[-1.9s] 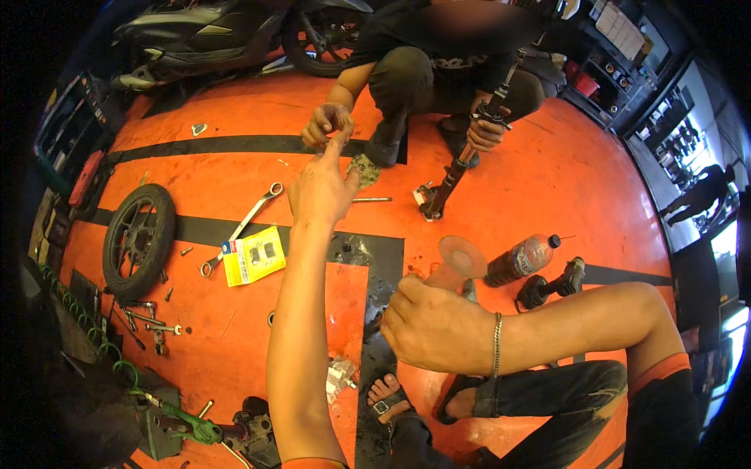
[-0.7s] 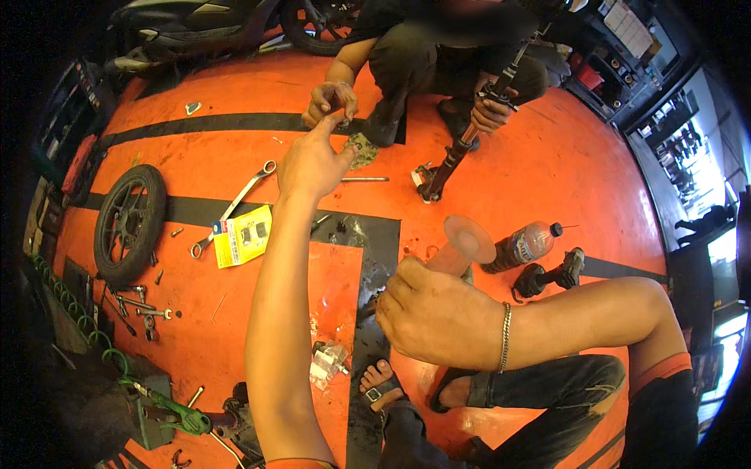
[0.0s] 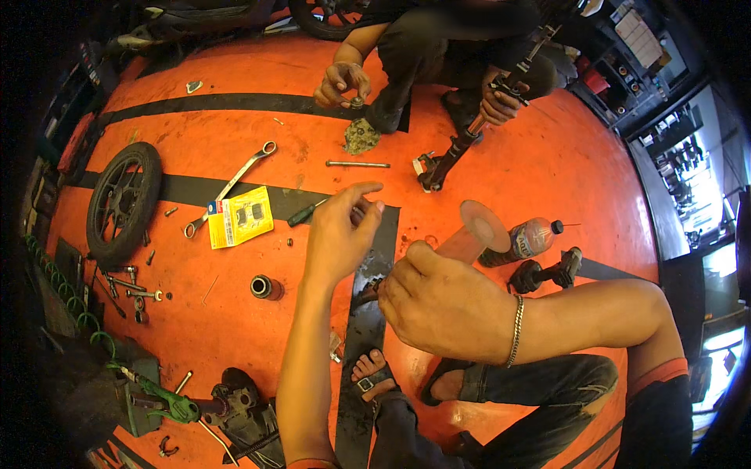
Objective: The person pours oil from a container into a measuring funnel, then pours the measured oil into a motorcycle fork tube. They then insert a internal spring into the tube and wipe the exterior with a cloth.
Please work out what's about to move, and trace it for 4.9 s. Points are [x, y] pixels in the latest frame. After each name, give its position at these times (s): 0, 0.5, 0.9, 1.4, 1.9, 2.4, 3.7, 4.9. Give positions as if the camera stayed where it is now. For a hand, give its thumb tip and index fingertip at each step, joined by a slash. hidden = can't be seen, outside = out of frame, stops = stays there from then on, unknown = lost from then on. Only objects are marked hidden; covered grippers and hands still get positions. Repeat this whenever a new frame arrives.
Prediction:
clear plastic measuring cylinder: [464, 243] [462, 242] [455, 246] [480, 222] [447, 256] [456, 242] [470, 237] [465, 263]
motorcycle fork tube: [370, 292] [376, 293] [382, 289] [390, 283] [383, 300] [387, 297] hidden hidden
left hand: [377, 206]/[376, 188] [386, 296]/[387, 269] [403, 298]/[390, 267] [410, 290]/[397, 253] [415, 289]/[402, 259] [410, 295]/[397, 266] [400, 293]/[392, 270] [405, 296]/[394, 270]
right hand: [413, 306]/[417, 297] [412, 305]/[416, 296] [411, 304]/[414, 295] [424, 294]/[415, 281] [444, 271]/[405, 265] [429, 289]/[408, 277] [408, 312]/[411, 297] [412, 323]/[405, 291]

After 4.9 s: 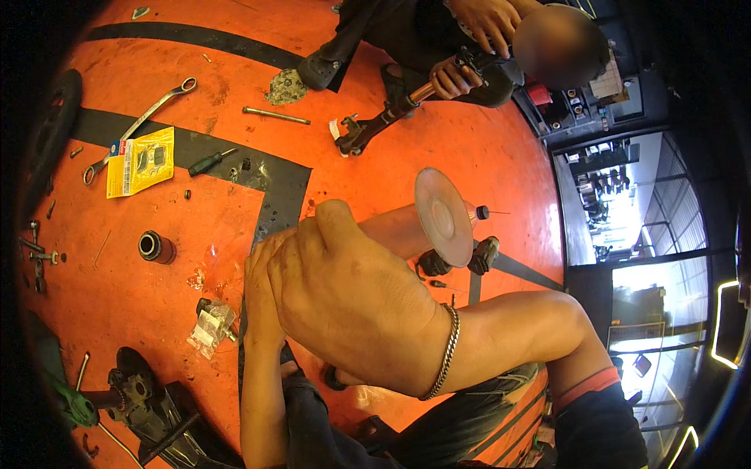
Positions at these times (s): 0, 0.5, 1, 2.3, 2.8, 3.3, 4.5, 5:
clear plastic measuring cylinder: [395, 231] [402, 227] [387, 253] [365, 216] stops
motorcycle fork tube: hidden hidden [303, 250] [276, 256] [271, 249] [265, 246] [268, 245] [280, 251]
left hand: [311, 267]/[301, 234] [314, 268]/[306, 235] [311, 271]/[298, 234] [294, 266]/[284, 240] [289, 253]/[264, 221] [277, 250]/[258, 219] [286, 253]/[270, 227] [302, 244]/[297, 241]
right hand: [324, 302]/[318, 260] [322, 295]/[320, 257] [374, 279]/[389, 226] [352, 222]/[376, 200] [420, 275]/[420, 262] [452, 307]/[453, 307] [373, 414]/[374, 415] [389, 276]/[389, 270]

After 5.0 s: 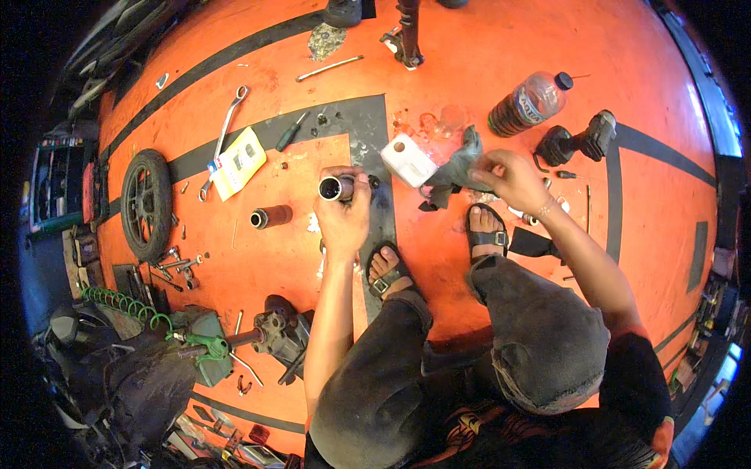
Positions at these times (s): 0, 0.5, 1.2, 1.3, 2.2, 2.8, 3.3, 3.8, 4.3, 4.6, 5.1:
motorcycle fork tube: [344, 188] [347, 192] [346, 188] [349, 187] [345, 192] [369, 175] [404, 146] [399, 145] [400, 141] [401, 152] [361, 182]
left hand: [363, 175]/[358, 173] [367, 179]/[360, 176] [368, 177]/[361, 176] [367, 177]/[361, 176] [366, 182]/[358, 181] [385, 178]/[367, 170] [415, 156]/[394, 151] [414, 156]/[393, 147] [411, 159]/[391, 147] [414, 172]/[394, 161] [379, 184]/[366, 178]
right hand: [485, 177]/[486, 171] [406, 149]/[409, 137] [409, 147]/[409, 133] [409, 146]/[410, 132] [407, 152]/[405, 137] [411, 135]/[405, 127] [454, 107]/[449, 98] [449, 105]/[438, 90] [443, 119]/[431, 113] [444, 126]/[435, 119] [410, 150]/[410, 130]

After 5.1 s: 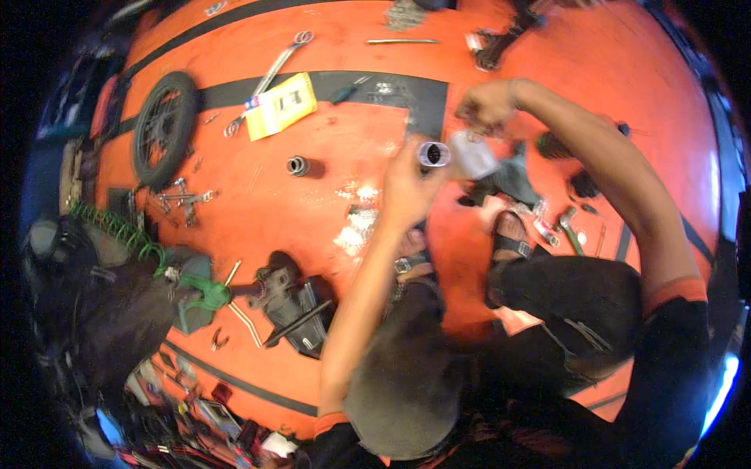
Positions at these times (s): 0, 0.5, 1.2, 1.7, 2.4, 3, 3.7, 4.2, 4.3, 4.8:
motorcycle fork tube: [429, 156] [409, 161] [396, 161] [392, 155] [410, 155] [426, 149] [418, 152] [419, 150] [423, 148] [417, 148]
small white bottle cap: [581, 237] [581, 237] [581, 237] [575, 237] [490, 142] [479, 134] hidden hidden hidden hidden
left hand: [446, 163]/[436, 154] [436, 157]/[428, 151] [405, 151]/[402, 144] [409, 150]/[401, 143] [433, 151]/[426, 149] [445, 151]/[435, 151] [441, 150]/[432, 149] [443, 151]/[433, 148] [447, 149]/[437, 147] [439, 149]/[432, 149]
right hand: [474, 142]/[479, 124] [465, 143]/[476, 126] [527, 231]/[528, 231] [569, 232]/[576, 237] [479, 158]/[489, 142] [479, 149]/[477, 128] [483, 149]/[466, 134] [476, 151]/[476, 132] [479, 148]/[476, 130] [468, 148]/[471, 131]

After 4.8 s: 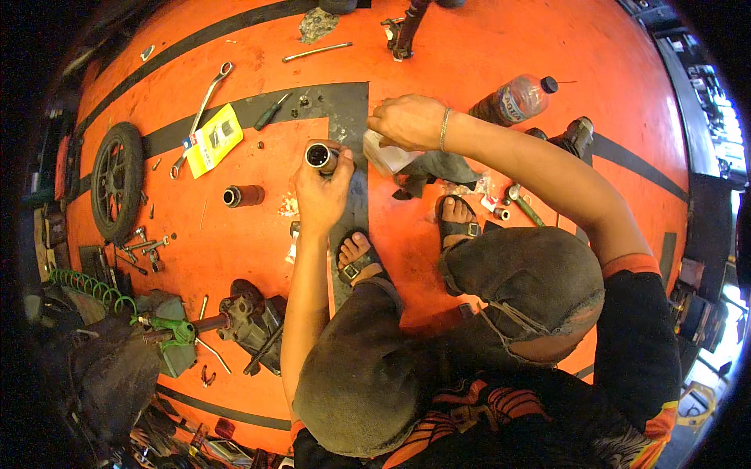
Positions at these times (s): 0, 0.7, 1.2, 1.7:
motorcycle fork tube: [325, 158] [333, 170] [364, 207] [392, 240]
left hand: [347, 153]/[340, 155] [358, 164]/[348, 157] [386, 199]/[382, 181] [401, 222]/[392, 201]
right hand: [383, 144]/[383, 126] [315, 200]/[321, 170] [329, 223]/[358, 217] [365, 267]/[401, 246]

